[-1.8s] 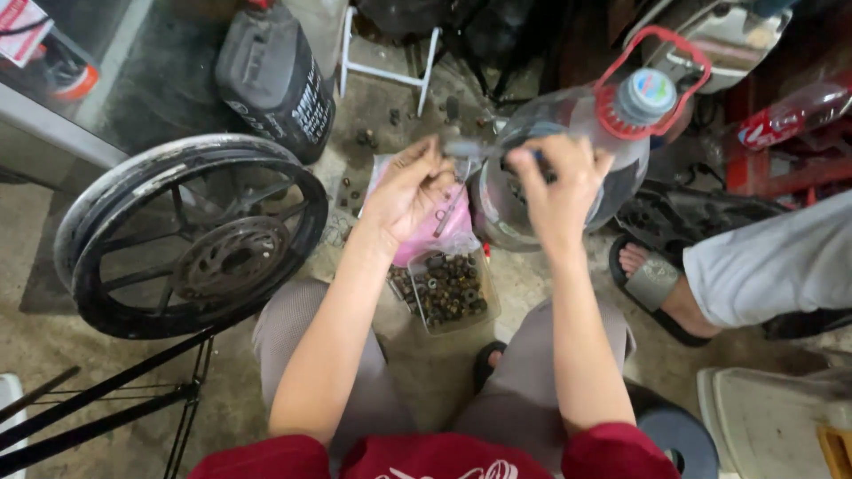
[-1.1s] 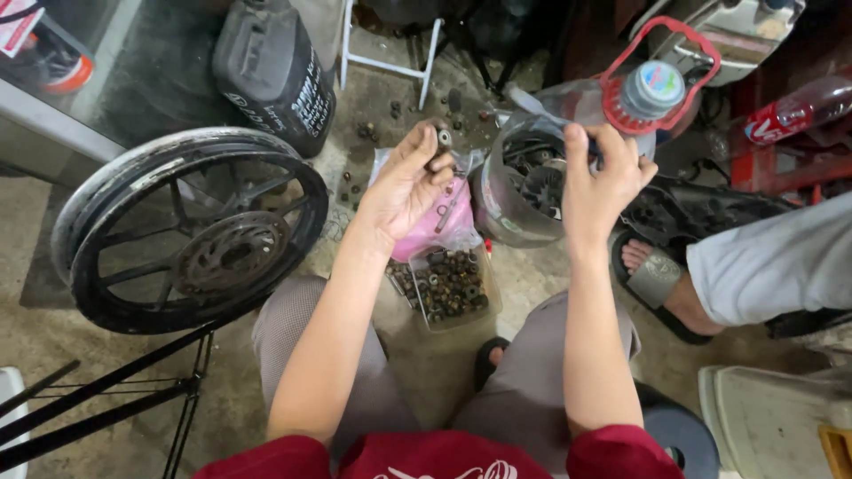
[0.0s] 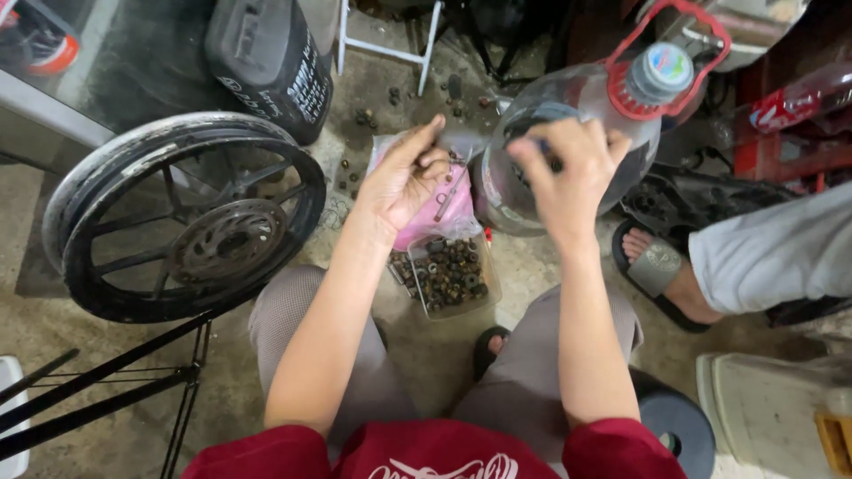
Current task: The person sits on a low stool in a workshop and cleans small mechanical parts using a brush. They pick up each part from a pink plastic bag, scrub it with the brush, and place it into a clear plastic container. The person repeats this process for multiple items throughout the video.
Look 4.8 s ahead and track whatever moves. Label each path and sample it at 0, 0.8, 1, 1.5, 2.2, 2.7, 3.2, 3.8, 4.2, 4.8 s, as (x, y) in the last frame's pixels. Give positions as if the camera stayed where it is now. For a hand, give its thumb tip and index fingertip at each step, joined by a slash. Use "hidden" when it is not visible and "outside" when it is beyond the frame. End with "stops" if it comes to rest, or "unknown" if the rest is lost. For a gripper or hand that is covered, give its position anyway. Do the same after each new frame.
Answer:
blue-grey toothbrush: (499, 144) (552, 106) (549, 109) (534, 130) (520, 160) (505, 158) (567, 112) (542, 122) stops
small brass-tinted roller: hidden hidden (445, 151) (468, 142) (464, 154) (453, 156) hidden hidden hidden hidden
left hand: (435, 121)/(424, 136) (471, 203)/(476, 193) (457, 164)/(468, 139) (486, 150)/(420, 95) (480, 155)/(445, 127) (451, 142)/(453, 133) (469, 192)/(470, 183) (416, 195)/(420, 190) (417, 191)/(415, 164) (406, 187)/(412, 168)
right hand: (502, 142)/(525, 140) (565, 112)/(576, 126) (564, 114)/(574, 126) (549, 132)/(561, 135) (529, 152)/(541, 156) (513, 154)/(533, 153) (581, 118)/(597, 125) (557, 124)/(573, 137) stops

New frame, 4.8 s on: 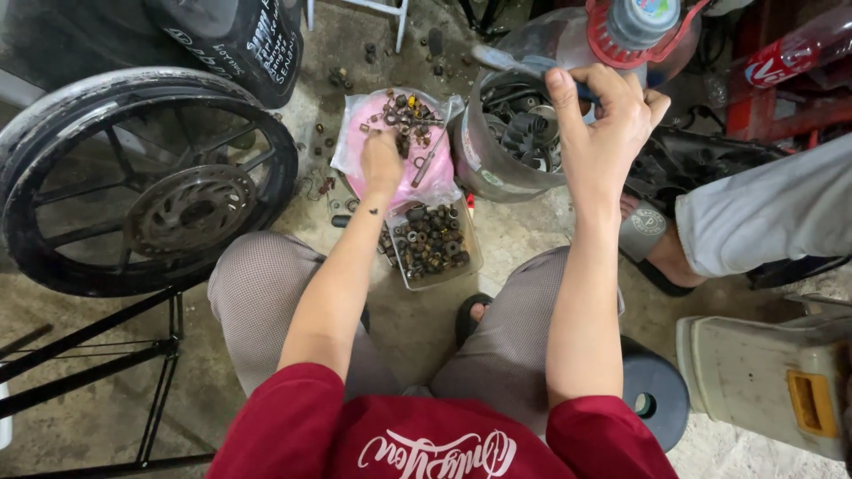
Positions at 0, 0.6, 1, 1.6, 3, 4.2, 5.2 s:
blue-grey toothbrush: (527, 71) (526, 67) (497, 85) (508, 92) (536, 74) (511, 93) (517, 92)
small hollow metal roller: hidden (394, 120) (434, 82) (437, 82) (445, 96) (456, 94) (453, 92)
left hand: (390, 150)/(396, 129) (410, 120)/(402, 113) (450, 87)/(442, 59) (453, 90)/(441, 62) (439, 77)/(443, 95) (480, 105)/(424, 34) (466, 101)/(377, 26)
right hand: (545, 72)/(559, 84) (543, 72)/(558, 84) (518, 84)/(530, 94) (524, 89)/(537, 99) (548, 73)/(566, 81) (525, 92)/(541, 92) (529, 95)/(546, 85)

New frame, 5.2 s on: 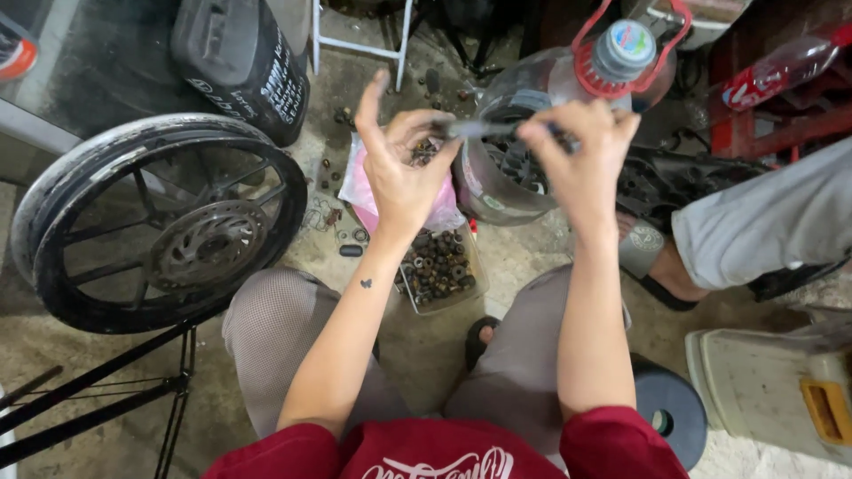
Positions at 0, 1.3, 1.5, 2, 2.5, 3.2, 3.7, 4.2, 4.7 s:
blue-grey toothbrush: (503, 129) (517, 127) (513, 123) (489, 153) (529, 104) (522, 107) (521, 114) (519, 108) (515, 136)
small hollow metal roller: (446, 132) (450, 121) (452, 133) (449, 152) hidden hidden hidden hidden hidden
small grey roller: hidden hidden hidden hidden hidden (413, 155) (445, 124) (447, 122) (457, 135)
left hand: (458, 139)/(377, 79) (437, 126)/(437, 109) (436, 134)/(441, 125) (437, 157)/(444, 141) (440, 219)/(437, 220) (421, 158)/(415, 146) (429, 125)/(439, 120) (431, 122)/(443, 116) (471, 156)/(451, 113)
right hand: (515, 131)/(529, 122) (528, 122)/(544, 129) (525, 123)/(543, 124) (498, 151)/(519, 142) (543, 108)/(557, 115) (537, 112)/(554, 121) (526, 116)/(549, 120) (528, 110)/(553, 113) (527, 132)/(534, 137)

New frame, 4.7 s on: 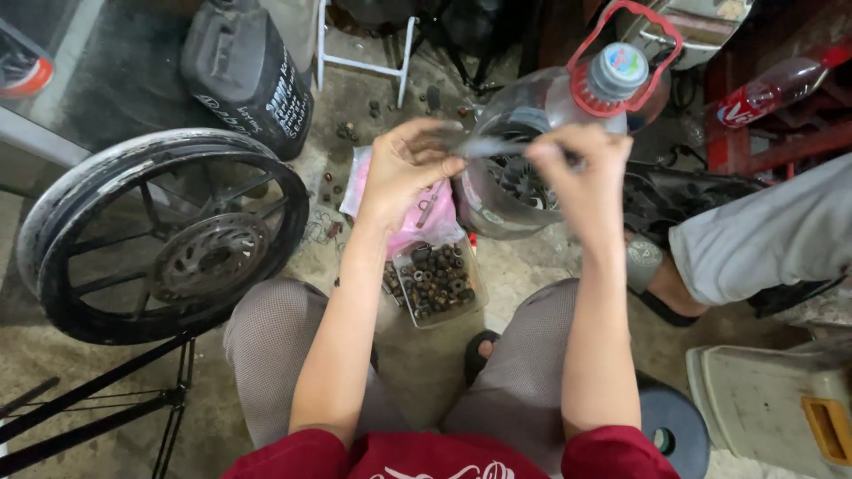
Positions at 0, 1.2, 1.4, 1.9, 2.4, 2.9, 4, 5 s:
blue-grey toothbrush: (513, 148) (544, 118) (553, 119) (521, 137) (517, 137) (514, 137) (545, 119) (516, 135)
metal ring bushing: hidden hidden hidden hidden hidden (435, 133) (475, 114) (474, 114)
left hand: (470, 167)/(451, 125) (414, 192)/(418, 189) (405, 167)/(401, 155) (376, 172)/(379, 162) (375, 181)/(372, 171) (442, 129)/(425, 120) (481, 123)/(470, 96) (466, 108)/(484, 88)
right hand: (524, 144)/(532, 149) (560, 124)/(573, 132) (566, 125)/(576, 138) (539, 139)/(550, 148) (536, 139)/(547, 150) (533, 141)/(535, 154) (559, 127)/(564, 134) (527, 136)/(534, 146)

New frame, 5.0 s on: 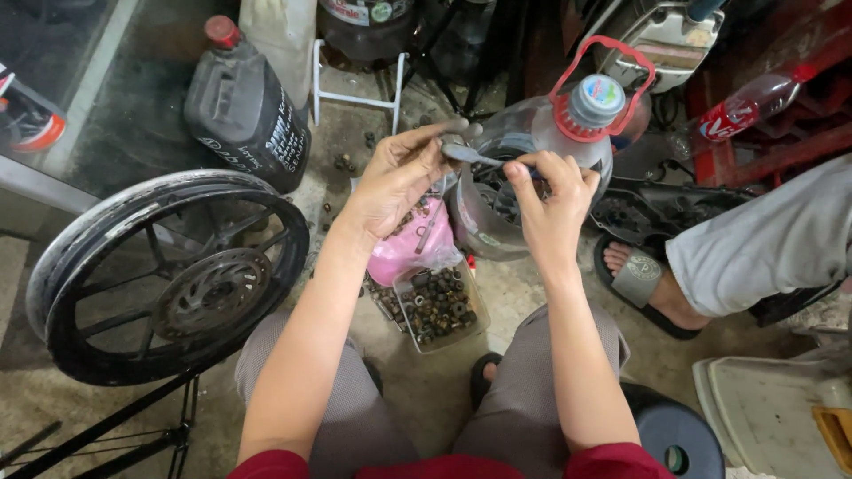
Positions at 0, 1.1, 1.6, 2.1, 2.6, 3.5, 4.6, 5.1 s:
blue-grey toothbrush: (493, 161) (469, 162) (464, 189) (488, 163) (470, 190) (488, 170) (537, 146) (523, 145)
metal ring bushing: (451, 144) (434, 128) (441, 157) (443, 140) (442, 162) (457, 148) (450, 156) hidden
left hand: (443, 139)/(459, 119) (437, 139)/(431, 112) (448, 164)/(446, 117) (458, 154)/(407, 101) (441, 189)/(424, 96) (465, 167)/(431, 91) (452, 171)/(448, 104) (433, 280)/(437, 256)
right hand: (503, 161)/(511, 170) (484, 174)/(494, 198) (471, 180)/(476, 232) (488, 167)/(514, 170) (486, 182)/(485, 235) (509, 168)/(507, 211) (551, 152)/(560, 152) (537, 151)/(547, 162)

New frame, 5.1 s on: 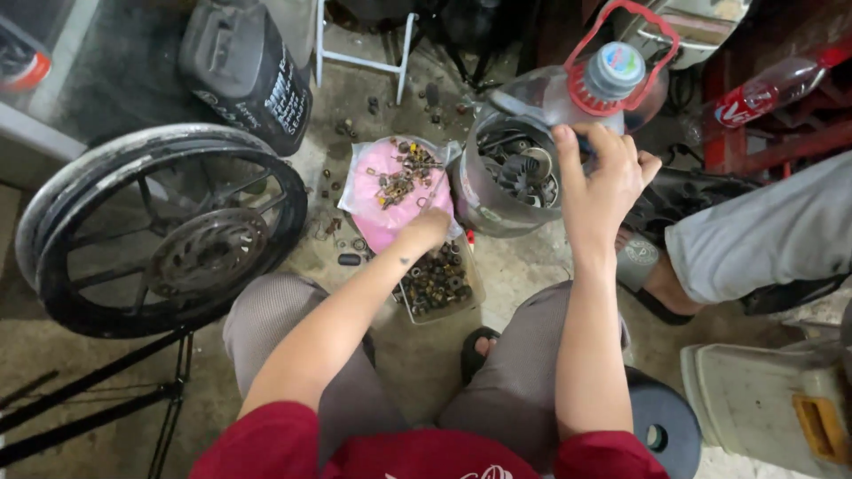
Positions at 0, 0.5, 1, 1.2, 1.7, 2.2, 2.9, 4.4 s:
blue-grey toothbrush: (539, 117) (525, 123) (530, 128) (531, 128) (523, 131) (522, 129) (540, 126) (205, 314)
dark grey round bushing: hidden hidden hidden (381, 146) (404, 145) (452, 142) (429, 138) (99, 361)
left hand: (433, 256)/(438, 231) (394, 145)/(401, 133) (394, 153)/(391, 147) (387, 154)/(385, 148) (378, 147)/(378, 142) (440, 141)/(453, 138) (428, 152)/(432, 126) (126, 405)/(71, 362)
right hand: (555, 125)/(564, 137) (540, 129)/(546, 139) (546, 130)/(549, 145) (547, 131)/(550, 145) (539, 135)/(541, 150) (535, 140)/(543, 143) (556, 126)/(553, 133) (223, 301)/(210, 265)

